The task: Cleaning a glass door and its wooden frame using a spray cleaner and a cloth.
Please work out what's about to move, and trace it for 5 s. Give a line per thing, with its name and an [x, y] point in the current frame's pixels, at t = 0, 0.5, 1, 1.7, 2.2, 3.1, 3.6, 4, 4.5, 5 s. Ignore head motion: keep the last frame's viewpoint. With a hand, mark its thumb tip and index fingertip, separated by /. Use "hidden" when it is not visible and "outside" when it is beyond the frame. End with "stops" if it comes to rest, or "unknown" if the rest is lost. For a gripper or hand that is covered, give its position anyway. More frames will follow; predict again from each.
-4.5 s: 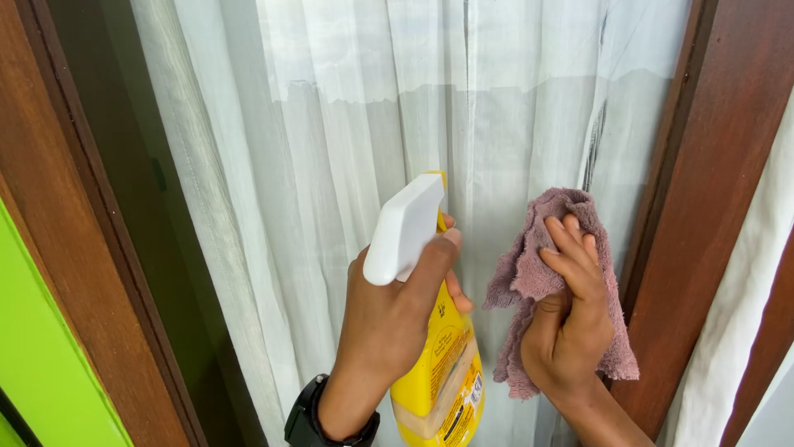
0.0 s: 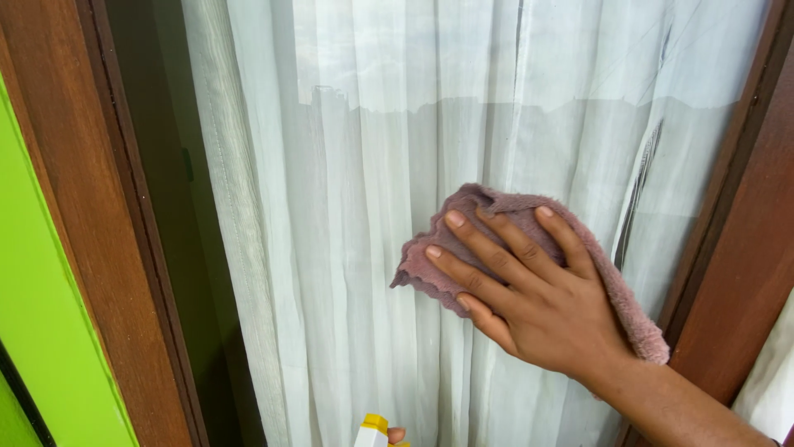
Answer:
yellow spray bottle with white head: hidden hidden outside [177, 376] [164, 391] outside outside [328, 409] [374, 398] [383, 392]
mauve cleaning cloth: [521, 258] [581, 221] [310, 220] [236, 134] [216, 253] [198, 349] [299, 354] [442, 181] [459, 311] [493, 302]
right hand: [457, 298]/[434, 247] [492, 212]/[515, 143] [258, 254]/[224, 199] [167, 156]/[124, 93] [158, 293]/[141, 282] [171, 388]/[122, 375] [274, 394]/[237, 379] [387, 189]/[374, 147] [416, 333]/[396, 297] [453, 326]/[424, 294]

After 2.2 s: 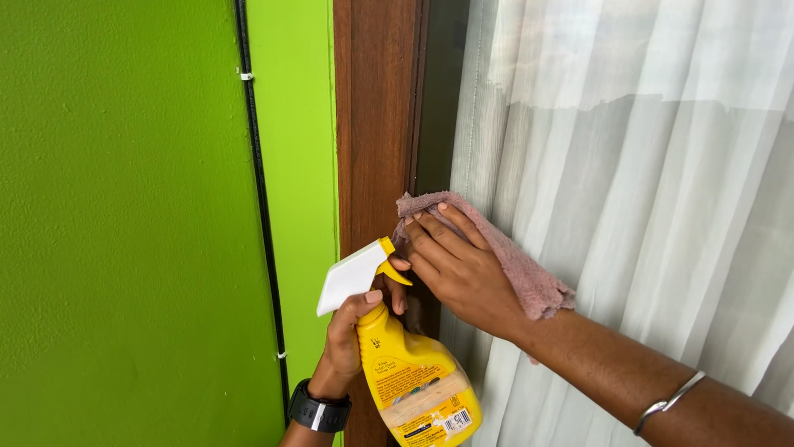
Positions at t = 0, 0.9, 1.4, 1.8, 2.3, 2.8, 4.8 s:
yellow spray bottle with white head: [395, 351] [360, 412] [404, 436] outside outside outside hidden
mauve cleaning cloth: [481, 248] [408, 312] [495, 375] outside outside outside outside
left hand: [373, 294]/[406, 267] [343, 372]/[374, 337] [397, 389]/[426, 357] outside/[564, 399] outside/[630, 446] outside unknown
right hand: [421, 263]/[414, 247] [379, 331]/[356, 302] [457, 398]/[432, 362] [767, 265]/[781, 197] outside/[683, 410] outside/[745, 437] outside

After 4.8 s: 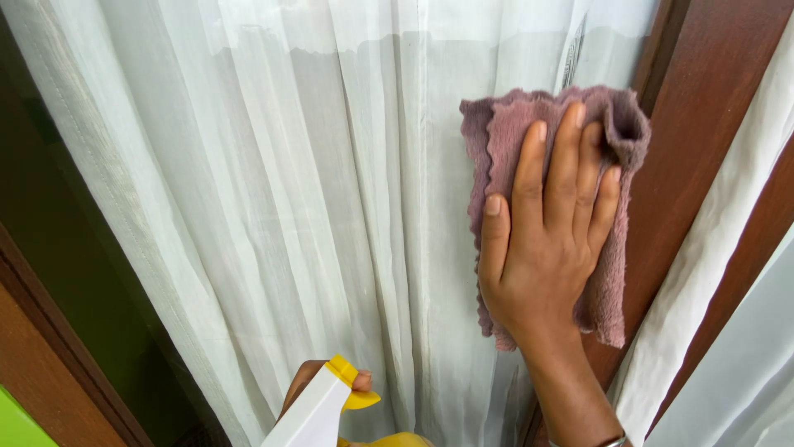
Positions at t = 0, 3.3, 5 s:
mauve cleaning cloth: [553, 205] [301, 303] [347, 240]
right hand: [495, 193]/[536, 127] [258, 325]/[241, 291] [294, 233]/[344, 151]

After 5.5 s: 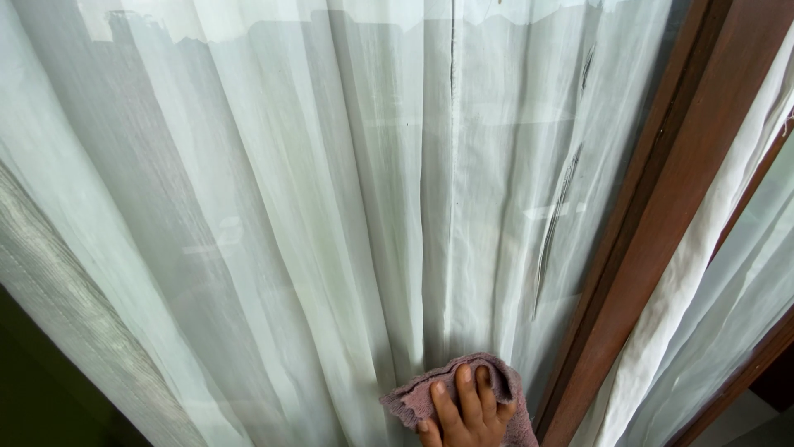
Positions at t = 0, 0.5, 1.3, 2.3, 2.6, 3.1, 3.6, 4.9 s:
mauve cleaning cloth: [462, 404] [532, 274] [482, 371] [413, 383] [478, 349] [367, 279] [291, 378] [134, 341]
right hand: [419, 419]/[435, 382] [480, 270]/[522, 212] [441, 387]/[460, 343] [368, 412]/[374, 370] [438, 358]/[458, 317] [299, 307]/[329, 237] [251, 412]/[197, 413] [67, 403]/outside

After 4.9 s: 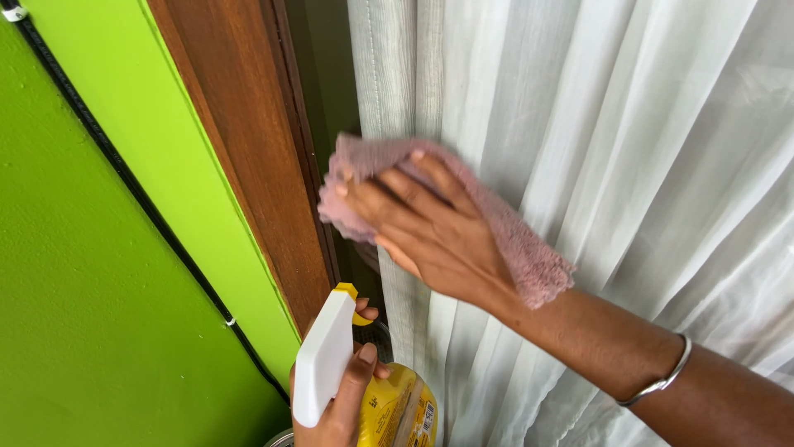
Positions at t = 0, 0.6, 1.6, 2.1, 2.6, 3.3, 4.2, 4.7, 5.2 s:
yellow spray bottle with white head: [366, 385] [349, 390] [412, 396] [495, 402] [608, 433] [617, 412] hidden hidden [562, 392]
mauve cleaning cloth: [434, 205] [406, 277] outside [684, 393] outside outside [698, 362] outside outside
left hand: [365, 362]/[348, 303] [349, 374]/[328, 310] [425, 385]/[414, 315] [403, 372]/[411, 338] outside/[636, 380] outside/[639, 356] unknown
right hand: [373, 224]/[344, 187] [374, 293]/[337, 266] [615, 196]/[656, 108] [584, 374]/[627, 335] outside [736, 430]/outside [619, 347]/[655, 310] outside unknown

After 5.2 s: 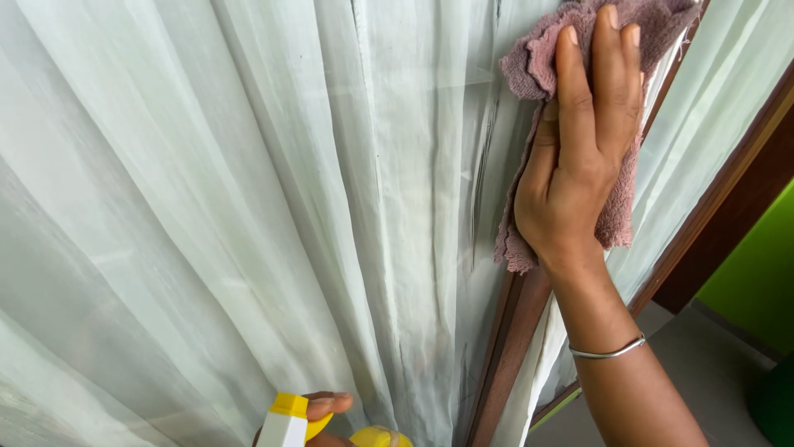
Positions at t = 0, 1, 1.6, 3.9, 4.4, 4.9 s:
yellow spray bottle with white head: [308, 428] [375, 426] [404, 411] [364, 443] outside outside
mauve cleaning cloth: [581, 118] [515, 351] [595, 139] [539, 212] [308, 304] [440, 310]
left hand: [305, 438]/[324, 409] outside/[401, 396] [412, 396]/[435, 381] outside/[396, 412] unknown
right hand: [554, 93]/[563, 32] [492, 351]/[493, 326] [561, 140]/[568, 68] [463, 206]/[513, 131] [233, 385]/[207, 310] [384, 356]/[393, 298]

